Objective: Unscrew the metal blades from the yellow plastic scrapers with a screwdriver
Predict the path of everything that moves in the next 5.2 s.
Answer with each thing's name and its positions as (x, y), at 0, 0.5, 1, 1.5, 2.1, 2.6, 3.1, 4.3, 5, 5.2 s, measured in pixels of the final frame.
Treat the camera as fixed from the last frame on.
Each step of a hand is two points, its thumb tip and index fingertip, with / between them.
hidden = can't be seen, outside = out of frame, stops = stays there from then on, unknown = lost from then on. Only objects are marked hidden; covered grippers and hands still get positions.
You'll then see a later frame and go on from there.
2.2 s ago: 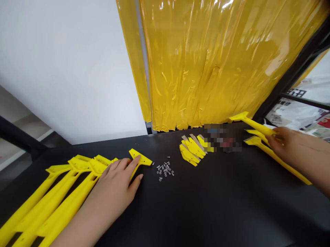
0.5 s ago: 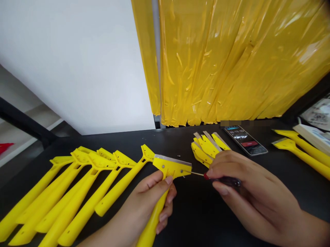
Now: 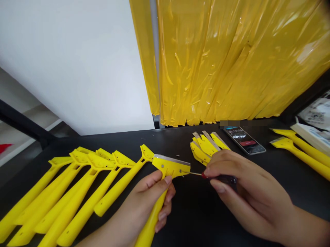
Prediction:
yellow plastic scraper: (157, 206) (156, 206) (155, 206) (153, 202) (153, 200) (153, 198) (156, 200) (162, 202) stops
red and black screwdriver: (212, 177) (206, 168) (202, 165) (185, 156) (185, 156) (188, 155) (193, 153) (194, 157) (187, 159) (188, 158)
left hand: (174, 175)/(170, 193) (174, 176)/(168, 191) (173, 174)/(167, 187) (168, 170)/(163, 179) (167, 169)/(165, 177) (167, 171)/(163, 180) (169, 170)/(174, 183) (177, 176)/(183, 185) (177, 176)/(182, 185) (176, 177)/(181, 190)
right hand: (214, 183)/(205, 179) (205, 170)/(217, 181) (206, 167)/(195, 166) (189, 150)/(180, 151) (190, 155)/(178, 146) (191, 156)/(177, 151) (196, 159)/(184, 154) (194, 158)/(180, 148) (193, 165)/(188, 173) (195, 162)/(184, 161)

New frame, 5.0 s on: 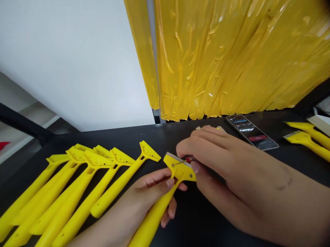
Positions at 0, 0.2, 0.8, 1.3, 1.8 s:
red and black screwdriver: (190, 159) (192, 159) (191, 158) (194, 155) (200, 159)
left hand: (179, 178)/(184, 187) (178, 178)/(184, 193) (177, 175)/(182, 183) (177, 177)/(183, 190) (179, 179)/(183, 194)
right hand: (197, 166)/(191, 177) (200, 163)/(187, 162) (199, 162)/(185, 160) (198, 159)/(188, 163) (198, 156)/(178, 147)

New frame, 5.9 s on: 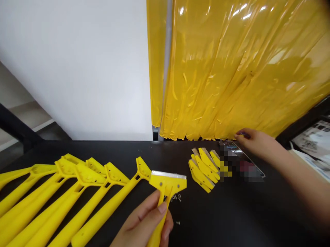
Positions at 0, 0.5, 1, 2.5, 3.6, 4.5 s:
yellow plastic scraper: hidden hidden (159, 225) (157, 237) (159, 231) (158, 230)
red and black screwdriver: hidden hidden hidden hidden (214, 207) (208, 193)

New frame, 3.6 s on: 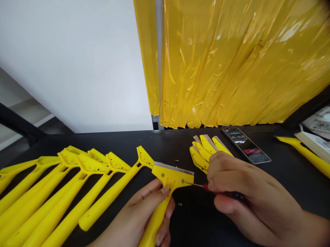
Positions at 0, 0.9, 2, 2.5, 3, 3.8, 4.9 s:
yellow plastic scraper: (158, 213) (157, 212) (156, 211) (156, 211) (156, 210) (161, 220) (161, 218)
red and black screwdriver: (211, 188) (206, 176) (206, 174) (199, 171) (205, 172) (198, 179) (197, 179)
left hand: (169, 186)/(171, 204) (172, 187)/(168, 203) (170, 186)/(168, 201) (170, 187)/(167, 203) (169, 187)/(167, 202) (176, 194)/(177, 206) (170, 187)/(177, 209)
right hand: (214, 209)/(210, 198) (211, 181)/(196, 180) (210, 177)/(193, 163) (209, 180)/(198, 180) (205, 176)/(192, 164) (206, 182)/(204, 197) (207, 182)/(195, 186)

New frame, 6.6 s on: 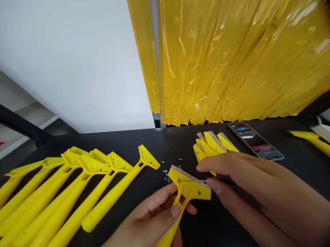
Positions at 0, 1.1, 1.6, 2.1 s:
yellow plastic scraper: (174, 220) (172, 221) (167, 218) (163, 214)
red and black screwdriver: (210, 181) (208, 181) (210, 178) (239, 158)
left hand: (185, 201)/(187, 188) (183, 198)/(190, 198) unknown
right hand: (216, 181)/(198, 173) (216, 184)/(203, 186) (217, 182)/(202, 182) (237, 143)/(232, 154)

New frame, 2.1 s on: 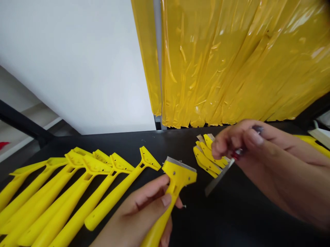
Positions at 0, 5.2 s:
yellow plastic scraper: (164, 213) (115, 207)
yellow plastic scraper: (319, 146) outside
left hand: (169, 190)/(176, 192) (157, 194)/(169, 195)
right hand: (233, 144)/(228, 155) (287, 184)/(269, 163)

